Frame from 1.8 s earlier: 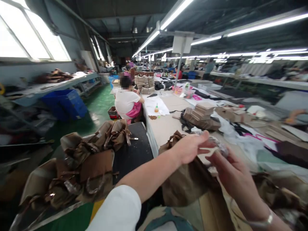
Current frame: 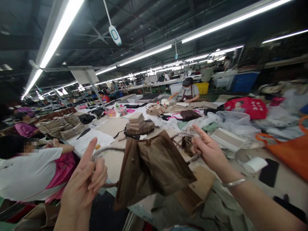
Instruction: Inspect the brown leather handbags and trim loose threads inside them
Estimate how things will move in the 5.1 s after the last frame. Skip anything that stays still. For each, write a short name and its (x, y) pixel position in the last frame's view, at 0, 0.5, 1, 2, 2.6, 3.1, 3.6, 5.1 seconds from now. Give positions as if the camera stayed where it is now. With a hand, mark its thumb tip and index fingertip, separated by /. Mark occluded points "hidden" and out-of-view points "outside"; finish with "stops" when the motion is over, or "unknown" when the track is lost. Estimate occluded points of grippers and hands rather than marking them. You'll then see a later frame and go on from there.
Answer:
brown leather handbag: (152, 168) (190, 163) (186, 159) (191, 161) (187, 160) (189, 161) (191, 161) (189, 157)
left hand: (99, 164)/(97, 141) (165, 170)/(162, 158) (179, 157)/(176, 150) (181, 153)/(183, 151) (178, 152)/(176, 147) (179, 150)/(178, 149) (180, 150)/(179, 151) (179, 145)/(178, 146)
right hand: (196, 139)/(195, 126) (202, 225)/(193, 222) (215, 200)/(209, 201) (187, 149)/(187, 146) (186, 146)/(189, 146) (185, 141)/(188, 143) (186, 142)/(188, 142) (187, 135)/(186, 135)

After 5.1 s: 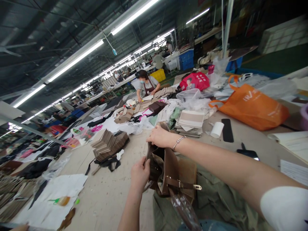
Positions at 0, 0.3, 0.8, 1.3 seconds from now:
left hand: (148, 160)/(149, 160) (147, 158)/(149, 158) (151, 152)/(149, 150) (149, 146)/(149, 152)
right hand: (152, 143)/(151, 143) (152, 142)/(152, 142) (150, 139)/(151, 140) (153, 136)/(154, 137)

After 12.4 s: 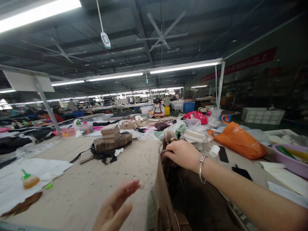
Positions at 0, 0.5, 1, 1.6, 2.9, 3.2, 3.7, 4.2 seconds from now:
right hand: (164, 153)/(170, 156) (179, 168)/(177, 149) outside/(229, 193) (241, 196)/(224, 176) (230, 175)/(223, 179) (231, 178)/(227, 186) (214, 171)/(213, 175) (216, 170)/(218, 178)

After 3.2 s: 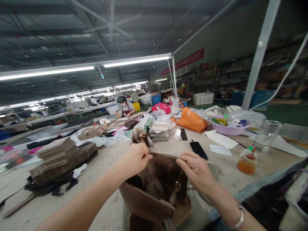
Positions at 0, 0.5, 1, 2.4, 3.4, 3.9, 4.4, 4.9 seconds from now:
brown leather handbag: (155, 191) (153, 194) (153, 193) (153, 194) (152, 205) (151, 201) (152, 199) (152, 207)
left hand: (151, 156)/(145, 161) (150, 157)/(143, 163) (151, 161)/(144, 164) (138, 160)/(133, 164) (141, 159)/(134, 165) (142, 172)/(137, 154) (124, 201)/(122, 217) (118, 182)/(126, 163)
right hand: (180, 160)/(179, 168) (168, 159)/(168, 163) (169, 157)/(172, 164) (159, 157)/(168, 164) (149, 170)/(158, 169) (151, 159)/(158, 166) (148, 162)/(155, 164) (139, 170)/(147, 165)

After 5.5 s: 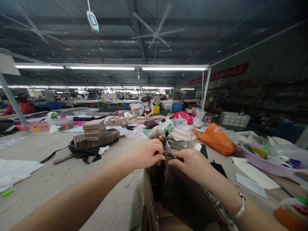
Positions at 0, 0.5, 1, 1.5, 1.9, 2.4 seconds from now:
brown leather handbag: (178, 199) (177, 197) (178, 196) (178, 199) (175, 197) (169, 197)
left hand: (165, 157)/(161, 157) (164, 156)/(158, 156) (163, 155)/(158, 157) (162, 156)/(158, 158) (161, 166)/(161, 148) (156, 161)/(159, 153)
right hand: (171, 160)/(178, 165) (171, 158)/(176, 165) (171, 158)/(175, 164) (168, 157)/(172, 162) (170, 157)/(173, 160) (176, 160)/(180, 165)

